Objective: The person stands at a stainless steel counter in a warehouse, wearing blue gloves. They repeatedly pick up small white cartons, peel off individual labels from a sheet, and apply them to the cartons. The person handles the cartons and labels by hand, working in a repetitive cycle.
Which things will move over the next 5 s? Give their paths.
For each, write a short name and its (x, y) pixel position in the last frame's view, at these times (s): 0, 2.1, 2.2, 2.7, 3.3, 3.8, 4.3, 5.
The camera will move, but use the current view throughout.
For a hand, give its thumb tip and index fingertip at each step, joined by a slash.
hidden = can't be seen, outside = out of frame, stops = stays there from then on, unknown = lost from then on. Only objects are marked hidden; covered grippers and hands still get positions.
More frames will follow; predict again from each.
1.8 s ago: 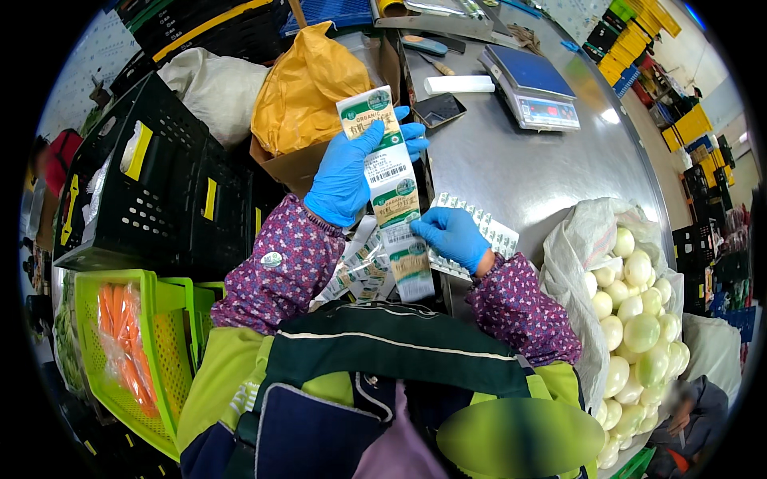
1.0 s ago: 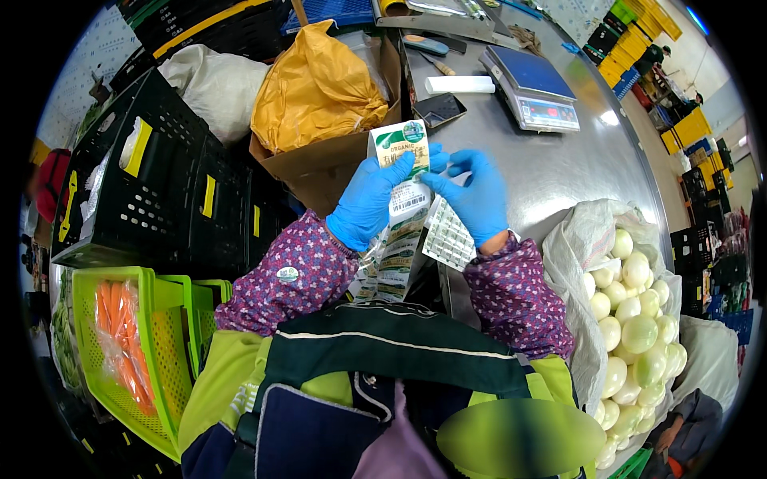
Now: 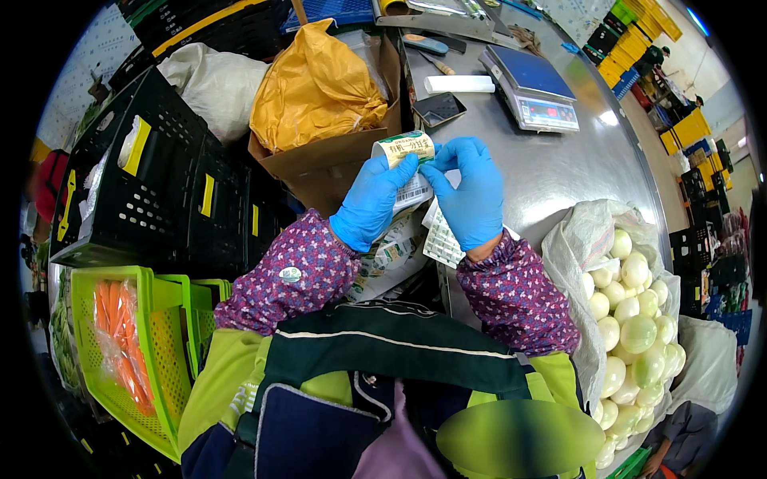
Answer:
long strip of green and white product labels: (409, 170) (397, 161) (419, 172) (431, 185) (434, 185) (431, 182) (400, 166) (414, 177)
white sheet of small stickers: (443, 239) (443, 239) (443, 239) (478, 233) (479, 234) (480, 227) (486, 236) (486, 236)
left hand: (412, 157)/(427, 151) (416, 168)/(415, 151) (436, 189)/(434, 169) (446, 201)/(443, 181) (448, 202)/(445, 183) (447, 199)/(442, 181) (411, 131)/(424, 133) (417, 149)/(433, 145)
right hand: (426, 170)/(443, 156) (481, 207)/(480, 192) (494, 217)/(495, 200) (484, 226)/(483, 223) (477, 212)/(470, 203) (491, 230)/(485, 221) (500, 191)/(495, 190) (440, 189)/(440, 185)

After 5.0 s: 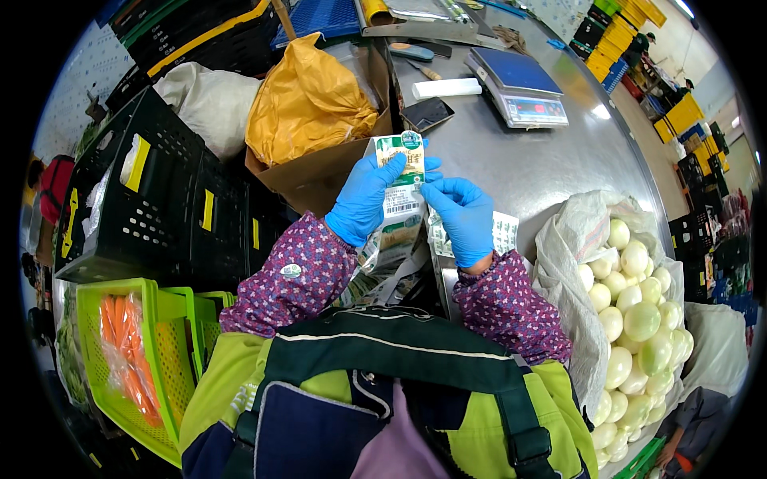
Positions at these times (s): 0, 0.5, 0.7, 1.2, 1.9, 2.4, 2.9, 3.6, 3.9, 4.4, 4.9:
long strip of green and white product labels: (403, 180) (403, 179) (390, 182) (397, 177) (384, 176) (397, 180) (391, 185) (394, 184) (393, 184) (383, 199) (415, 201)
left hand: (403, 153)/(419, 148) (401, 155)/(420, 146) (385, 128)/(409, 125) (399, 145)/(416, 138) (378, 121)/(393, 112) (403, 155)/(415, 146) (390, 132)/(409, 130) (397, 148)/(413, 146) (395, 151)/(410, 148) (391, 153)/(400, 145) (436, 209)/(429, 191)
right hand: (428, 190)/(429, 186) (431, 186)/(438, 186) (406, 240)/(412, 239) (422, 187)/(430, 172) (414, 230)/(418, 228) (417, 186)/(421, 168) (403, 232)/(417, 232) (415, 188)/(421, 166) (431, 171)/(442, 155) (426, 247)/(423, 238) (453, 214)/(452, 210)

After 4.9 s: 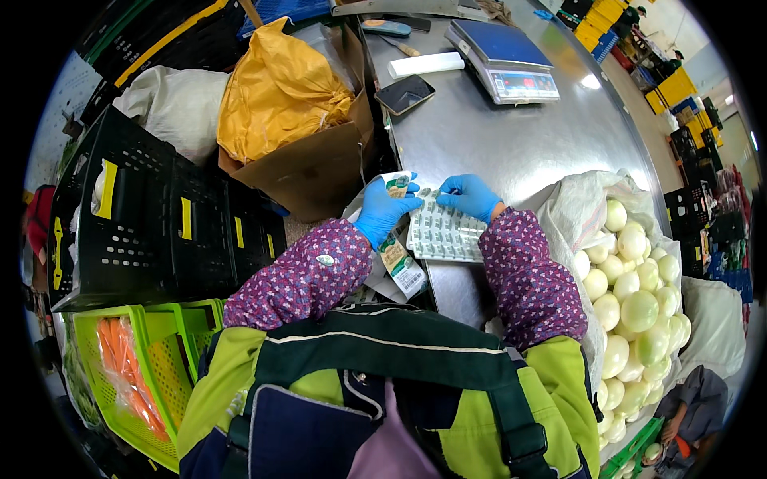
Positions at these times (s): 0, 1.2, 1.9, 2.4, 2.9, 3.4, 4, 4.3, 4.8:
long strip of green and white product labels: (397, 192) (392, 208) (381, 191) (380, 184) (367, 174) (375, 181) (360, 195) (382, 169) (380, 170)
white sheet of small stickers: (448, 230) (455, 230) (434, 253) (434, 253) (434, 253) (434, 253) (434, 253) (450, 233) (443, 221)
left hand: (420, 200)/(412, 180) (402, 171)/(407, 160) (379, 150)/(395, 136) (375, 153)/(392, 138) (369, 146)/(383, 129) (385, 161)/(395, 143) (368, 151)/(377, 140) (405, 175)/(402, 157) (406, 179)/(405, 172)
right hand: (439, 202)/(438, 197) (463, 191)/(467, 190) (406, 192)/(408, 191) (405, 188)/(417, 184) (411, 194)/(419, 180) (408, 171)/(425, 161) (460, 192)/(461, 175) (464, 210)/(460, 197) (471, 213)/(469, 191)

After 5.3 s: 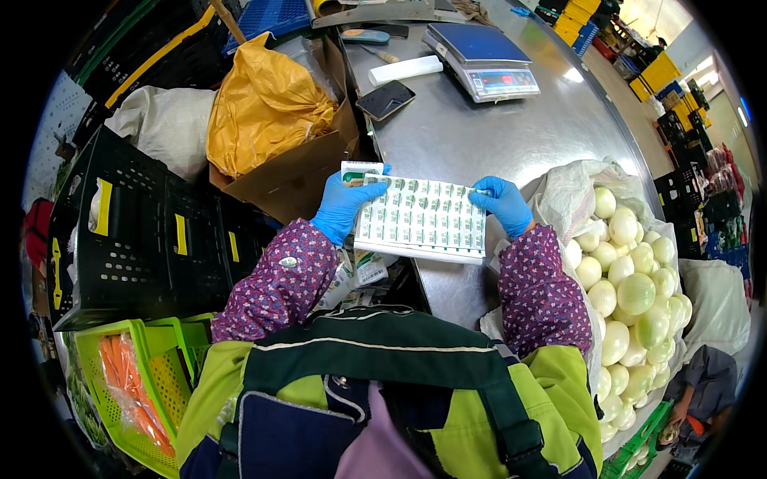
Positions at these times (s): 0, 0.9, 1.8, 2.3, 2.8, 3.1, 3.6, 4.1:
long strip of green and white product labels: (358, 174) (365, 182) (377, 188) (342, 193) (352, 196) (358, 201) (338, 192) (339, 175)
white sheet of small stickers: (422, 219) (426, 218) (432, 221) (400, 232) stops
bunch of small oval stickers: hidden hidden (491, 190) (473, 180) (376, 186) hidden hidden hidden
left hand: (382, 184)/(384, 175) (387, 186)/(384, 180) (397, 190)/(390, 187) (336, 138)/(350, 129) (349, 153)/(361, 135) (355, 158)/(366, 141) (322, 134)/(340, 117) (343, 152)/(354, 133)
right hand: (471, 194)/(472, 193) (473, 188)/(468, 180) (499, 189)/(495, 178) (478, 170)/(473, 172) (384, 191)/(386, 188) (375, 193)/(379, 191) (364, 238)/(374, 237) (364, 179)/(370, 161)

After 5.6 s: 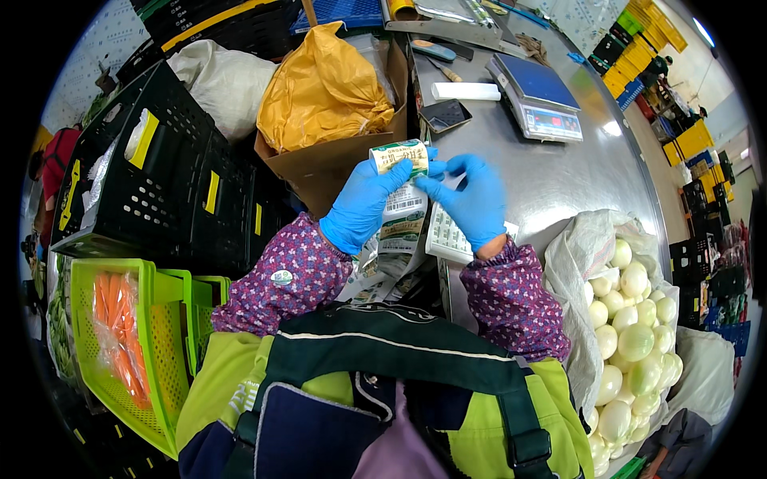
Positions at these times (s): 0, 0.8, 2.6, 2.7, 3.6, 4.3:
long strip of green and white product labels: (403, 182) (400, 175) (422, 197) (422, 197) (421, 200) (384, 172)
white sheet of small stickers: (449, 237) (449, 237) (468, 239) (469, 238) (467, 244) (460, 241)
left hand: (411, 160)/(425, 151) (403, 152)/(415, 147) (442, 210)/(437, 200) (441, 210)/(437, 201) (442, 210)/(435, 203) (389, 126)/(404, 127)
right hand: (422, 185)/(439, 177) (422, 176)/(436, 146) (488, 230)/(485, 225) (489, 225)/(486, 220) (472, 227)/(467, 222) (488, 195)/(484, 199)

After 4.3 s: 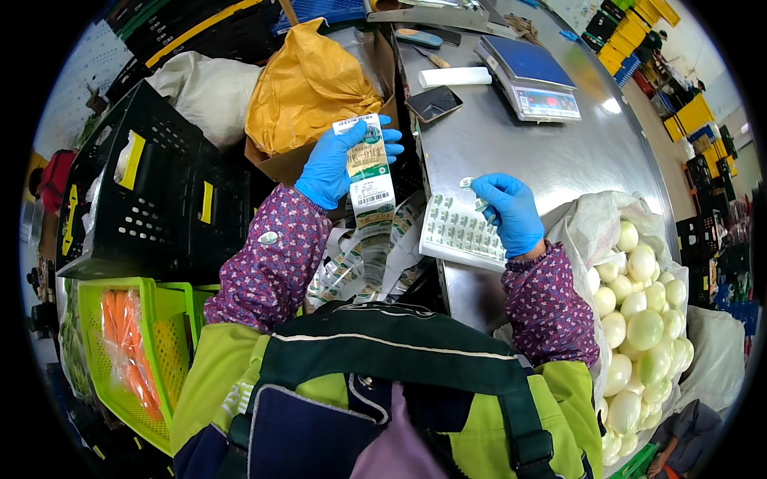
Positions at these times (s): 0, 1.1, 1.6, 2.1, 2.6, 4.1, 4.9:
long strip of green and white product labels: (368, 170) (385, 177) (369, 167) (373, 174) (366, 167) (374, 169) (353, 184)
left hand: (368, 122)/(386, 120) (385, 143)/(401, 129) (363, 128)/(387, 119) (371, 142)/(394, 133) (358, 130)/(380, 120) (368, 141)/(385, 133) (351, 128)/(368, 117)
right hand: (479, 185)/(475, 188) (409, 191)/(417, 192) (408, 189)/(414, 169) (398, 180)/(410, 171) (403, 181)/(409, 157) (394, 172)/(401, 143) (395, 251)/(399, 238)

